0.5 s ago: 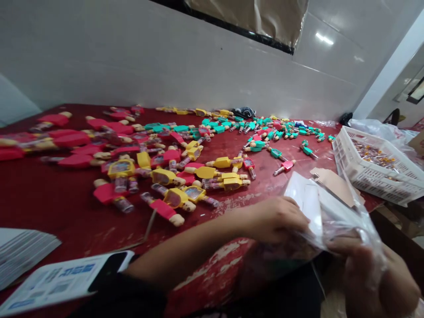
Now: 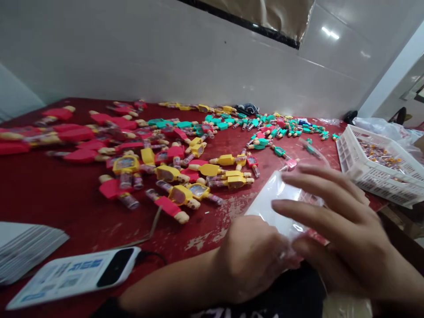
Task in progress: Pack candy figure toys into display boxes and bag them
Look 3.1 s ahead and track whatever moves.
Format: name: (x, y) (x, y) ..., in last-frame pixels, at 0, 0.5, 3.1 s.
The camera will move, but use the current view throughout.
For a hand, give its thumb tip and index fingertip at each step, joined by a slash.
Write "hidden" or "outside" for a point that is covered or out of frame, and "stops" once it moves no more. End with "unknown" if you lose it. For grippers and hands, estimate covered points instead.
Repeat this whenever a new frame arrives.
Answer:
filled printed display box: (300, 227) (275, 222) (272, 238)
clear plastic bag: (291, 225) (267, 243) (272, 223)
right hand: (290, 250)/(279, 235) (253, 257)/(255, 254) (358, 186)/(351, 205)

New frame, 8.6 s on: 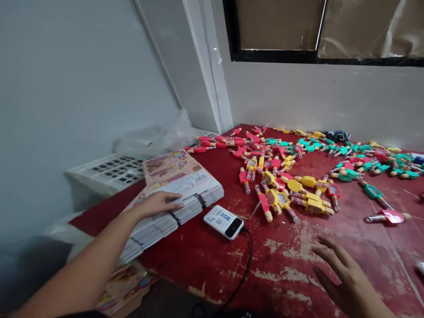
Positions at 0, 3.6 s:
folding display box with tall lid: (174, 177) (369, 277)
left hand: (189, 202)/(183, 198) (329, 255)/(333, 239)
right hand: (320, 267)/(313, 251) outside

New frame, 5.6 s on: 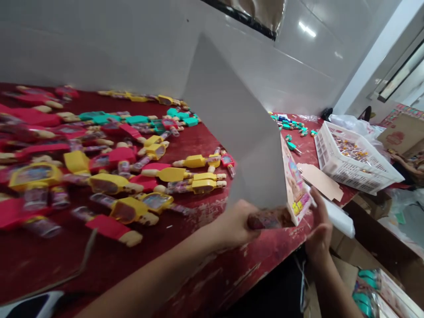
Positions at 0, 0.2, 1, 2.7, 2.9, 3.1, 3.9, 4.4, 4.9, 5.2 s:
folding display box with tall lid: (258, 163) (261, 162) (262, 169) (255, 173) stops
brown cardboard insert: (321, 181) (321, 181) (320, 181) (236, 215) (240, 212) (245, 206) (225, 265) (231, 251) (257, 192) (264, 182)
left hand: (259, 229)/(256, 229) (253, 225)/(252, 221) (259, 228)/(262, 222) (213, 209)/(225, 203) (225, 231)/(232, 213) (181, 215)/(224, 202) (184, 217)/(214, 234) (198, 231)/(209, 236) (226, 183)/(226, 170) (246, 174)/(241, 161)
right hand: (315, 227)/(303, 191) (279, 191)/(299, 162) (317, 180)/(320, 179) (250, 229)/(245, 220) (258, 221)/(258, 206) (269, 223)/(266, 207) (260, 249)/(259, 235) (252, 264)/(256, 229) (292, 212)/(292, 184) (285, 175)/(291, 169)

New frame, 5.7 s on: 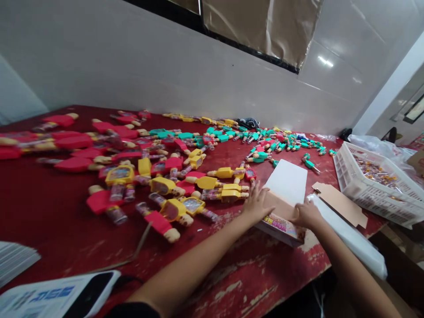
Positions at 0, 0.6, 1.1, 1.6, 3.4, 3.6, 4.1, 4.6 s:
folding display box with tall lid: (285, 196) (285, 202) (286, 201) (296, 184) (296, 186) (296, 186) (302, 196) (310, 183)
brown cardboard insert: (280, 208) (277, 210) (276, 222) (271, 232) (293, 235) stops
red candy figure toy: (158, 223) (158, 223) (158, 223) (158, 223) (212, 233) (257, 261) (285, 218) (275, 212)
left hand: (273, 207)/(269, 190) (274, 232)/(270, 214) (261, 238)/(267, 224) (244, 231)/(237, 220) (195, 242)/(194, 240) (242, 263)/(252, 260) (261, 224)/(263, 208) (259, 228)/(262, 212)
right hand: (289, 219)/(293, 203) (281, 223)/(279, 200) (280, 237)/(280, 207) (278, 252)/(278, 223) (242, 264)/(238, 251) (253, 267)/(243, 262) (286, 216)/(293, 216) (277, 210)/(281, 207)

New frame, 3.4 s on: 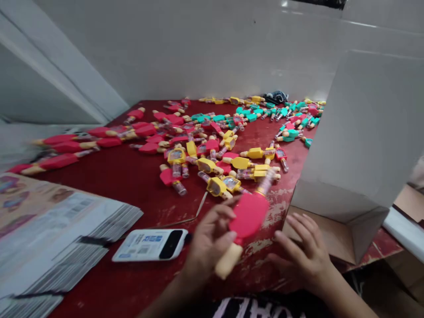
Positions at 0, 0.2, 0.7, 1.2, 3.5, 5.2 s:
folding display box with tall lid: (351, 172) (351, 172) (345, 182) (358, 166) hidden (364, 170)
red candy figure toy: (248, 217) (299, 257) (325, 207) (313, 198) (321, 197) (321, 197)
red candy figure toy: (170, 178) (170, 178) (170, 178) (170, 178) (333, 223) (314, 213)
left hand: (232, 226)/(232, 222) (281, 258)/(292, 254) (294, 206)/(296, 190) (293, 209)/(295, 195) unknown
right hand: (279, 250)/(275, 238) (293, 263)/(281, 255) (327, 206)/(336, 207) (314, 196)/(319, 194) (345, 207)/(344, 212) (311, 206)/(314, 207)

